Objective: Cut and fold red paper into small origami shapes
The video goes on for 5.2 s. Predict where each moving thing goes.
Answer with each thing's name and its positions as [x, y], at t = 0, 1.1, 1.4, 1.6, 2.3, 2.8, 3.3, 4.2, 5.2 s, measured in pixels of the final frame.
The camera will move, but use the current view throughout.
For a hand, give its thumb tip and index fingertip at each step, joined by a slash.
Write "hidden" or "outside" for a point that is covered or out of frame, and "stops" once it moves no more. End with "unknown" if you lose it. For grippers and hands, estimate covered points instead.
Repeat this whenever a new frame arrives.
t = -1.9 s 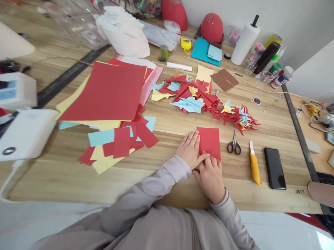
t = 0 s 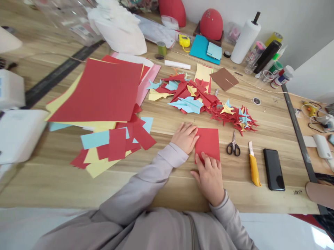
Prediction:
red paper sheet: [208, 144] [208, 139] [209, 139] [208, 140] [198, 136] [199, 140] [195, 140] [195, 138] [204, 139]
left hand: [199, 136]/[200, 131] [195, 136]/[200, 132] [195, 136]/[199, 131] [194, 134]/[198, 130] [188, 127]/[193, 128] [193, 132]/[189, 140] [189, 130]/[188, 120] [206, 169]/[208, 154] [190, 149]/[197, 144]
right hand: [192, 172]/[196, 155] [194, 145]/[198, 135] [195, 144]/[197, 134] [196, 145]/[201, 134] [215, 138]/[211, 140] [214, 134]/[210, 138] [210, 137]/[211, 136] [211, 139]/[210, 132] [201, 166]/[193, 160]

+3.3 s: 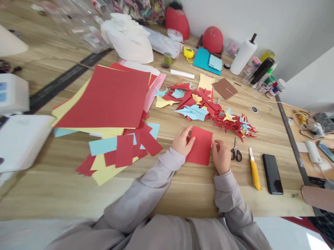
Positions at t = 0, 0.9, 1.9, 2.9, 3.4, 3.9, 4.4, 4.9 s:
red paper sheet: [199, 146] [198, 144] [208, 145] stops
left hand: [194, 136]/[193, 127] [210, 174]/[211, 159] [195, 155]/[201, 150] [199, 157]/[201, 147] [199, 152]/[202, 144] [199, 145]/[202, 137] [200, 141]/[203, 132] [191, 142]/[195, 132]
right hand: [214, 143]/[214, 142] [214, 145]/[213, 138] [206, 171]/[198, 165] [199, 169]/[197, 162] [197, 169]/[197, 163] [195, 170]/[196, 162] [195, 170]/[195, 164] [196, 169]/[196, 158]

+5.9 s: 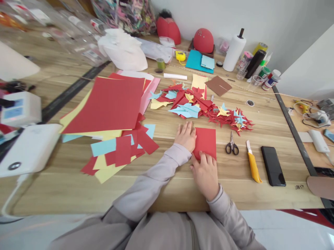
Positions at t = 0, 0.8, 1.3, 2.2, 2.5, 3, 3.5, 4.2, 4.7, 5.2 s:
red paper sheet: [206, 143] [200, 139] [194, 138] [198, 139] stops
yellow utility knife: [253, 164] [253, 164] [253, 164] [226, 155] [225, 156] stops
left hand: [195, 136]/[195, 129] [194, 157]/[196, 150] [194, 151]/[194, 149] [201, 144]/[198, 131] [201, 143]/[198, 131] [201, 142]/[198, 131] [200, 142]/[198, 131] [199, 141]/[198, 131] stops
right hand: [192, 166]/[191, 155] [197, 164]/[194, 159] [231, 163]/[233, 155] [225, 160]/[228, 154] stops

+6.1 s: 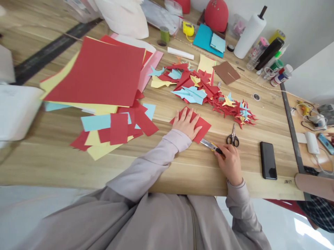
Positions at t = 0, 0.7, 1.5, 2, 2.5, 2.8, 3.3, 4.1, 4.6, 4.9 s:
yellow utility knife: [216, 149] [213, 147] [211, 149] [212, 146] [210, 145] [210, 147] [211, 146] [209, 145] [207, 142] [206, 142]
left hand: [201, 127]/[199, 114] [203, 124]/[198, 111] [202, 123]/[198, 111] [194, 123]/[197, 115] [194, 123]/[198, 114] [195, 123]/[198, 114] [197, 125]/[199, 115] [192, 119]/[196, 110] [190, 119]/[194, 112] [189, 119]/[194, 112]
right hand: [217, 152]/[216, 145] [213, 148]/[212, 141] [212, 152]/[211, 144] [213, 148]/[212, 141] [211, 148]/[210, 141] [211, 150]/[210, 143] [210, 149]/[211, 142] [210, 149]/[210, 142] [208, 145]/[207, 139] [208, 147]/[206, 140]

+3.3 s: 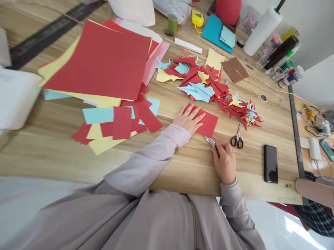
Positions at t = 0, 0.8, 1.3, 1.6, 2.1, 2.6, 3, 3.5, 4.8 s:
left hand: [202, 123]/[205, 114] [198, 117]/[201, 109] [195, 117]/[200, 110] [194, 117]/[199, 109] [196, 117]/[198, 115] [196, 116]/[199, 114] [198, 122]/[201, 118] stops
right hand: [214, 149]/[215, 142] [214, 149]/[214, 142] [212, 146]/[211, 138] [212, 147]/[210, 140] [217, 147]/[216, 140] [217, 145]/[215, 138] [220, 144]/[218, 137] [217, 145]/[214, 138] [212, 146]/[209, 140]

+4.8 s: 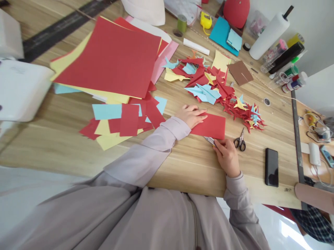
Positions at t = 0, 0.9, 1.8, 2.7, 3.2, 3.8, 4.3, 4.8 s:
red paper sheet: [208, 126] [207, 126] [208, 126] [207, 126] [208, 126] [208, 123] [207, 126] [203, 137]
yellow utility knife: [214, 142] [210, 142] [207, 141] [203, 142] [216, 146] [257, 153] [258, 162] [258, 162]
left hand: [203, 121]/[207, 118] [203, 121]/[207, 118] [203, 121]/[207, 118] [203, 121]/[207, 118] [203, 121]/[206, 118] [203, 123]/[197, 109] [200, 123]/[200, 118] [200, 137]/[204, 118]
right hand: [216, 147]/[213, 141] [213, 146]/[210, 140] [210, 146]/[207, 140] [208, 146]/[204, 141] [218, 153]/[216, 145] [255, 155]/[256, 152] [227, 143]/[228, 134] [221, 133]/[218, 133]

